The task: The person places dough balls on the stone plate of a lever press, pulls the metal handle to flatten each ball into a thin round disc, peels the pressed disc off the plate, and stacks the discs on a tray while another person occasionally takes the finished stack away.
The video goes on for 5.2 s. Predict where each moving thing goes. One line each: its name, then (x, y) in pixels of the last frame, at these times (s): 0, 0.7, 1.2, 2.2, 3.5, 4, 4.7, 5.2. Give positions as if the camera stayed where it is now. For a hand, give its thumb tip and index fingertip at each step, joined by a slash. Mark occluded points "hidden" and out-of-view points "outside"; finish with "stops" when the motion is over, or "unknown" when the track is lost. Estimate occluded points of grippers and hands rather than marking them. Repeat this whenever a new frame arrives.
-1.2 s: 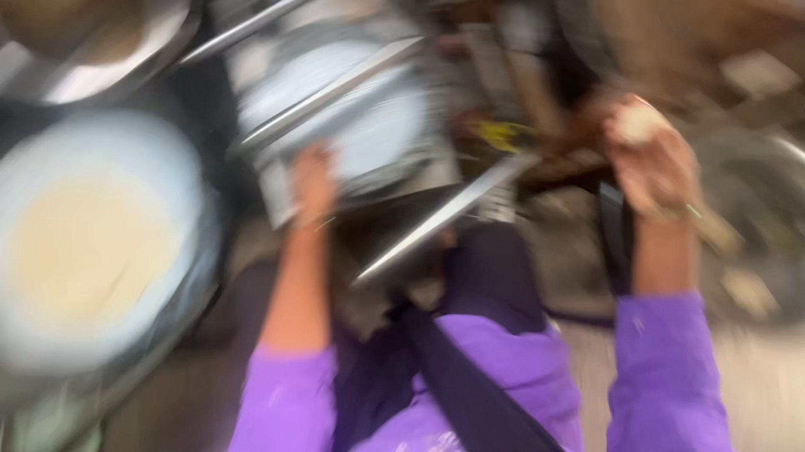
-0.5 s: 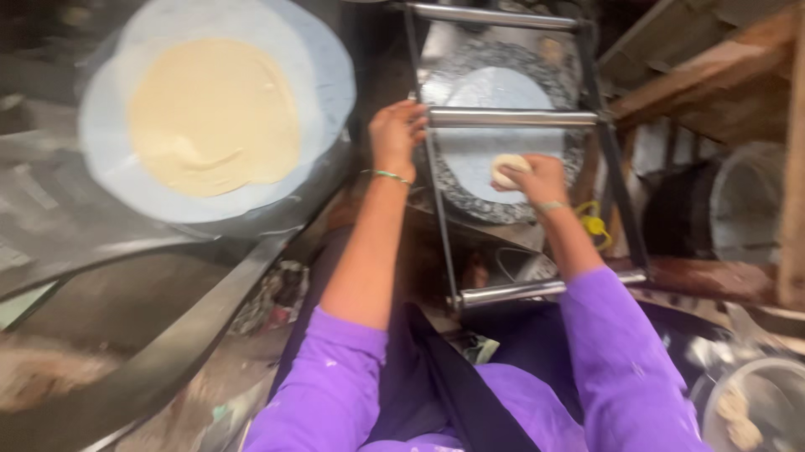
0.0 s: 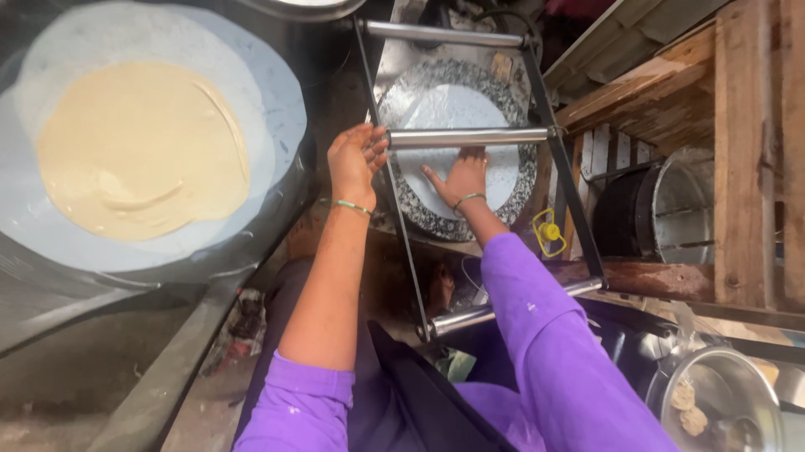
small dough ball: (468, 173) (465, 151) (459, 152) (449, 154) (458, 150) stops
round translucent plastic sheet: (174, 128) (174, 128) (174, 128) (174, 128) (184, 113) (203, 103) (192, 110) (201, 89)
left hand: (365, 121)/(370, 118) (369, 122)/(374, 118) (369, 118)/(375, 116) (379, 110)/(377, 108) (261, 140)/(287, 163) (260, 155)/(274, 174) (260, 130)/(240, 170) (266, 126)/(213, 138)
right hand: (414, 162)/(470, 128) (443, 164)/(477, 126) (429, 157)/(456, 129) (425, 147)/(450, 109) (290, 86)/(298, 86) (303, 71)/(300, 79) (274, 79)/(280, 76) (281, 64)/(284, 49)

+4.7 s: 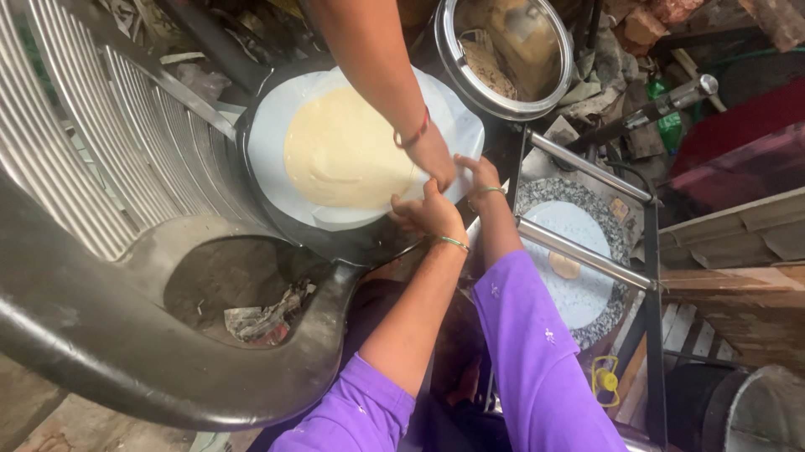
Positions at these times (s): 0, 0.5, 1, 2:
round translucent plastic sheet: (390, 144) (403, 134) (406, 141) (436, 100)
left hand: (431, 179)/(392, 199) (451, 180)/(409, 171) (418, 187)/(390, 219) (434, 156)/(426, 148)
right hand: (455, 149)/(456, 148) (464, 141)/(470, 132) (462, 157)/(466, 146) (531, 173)/(503, 182)

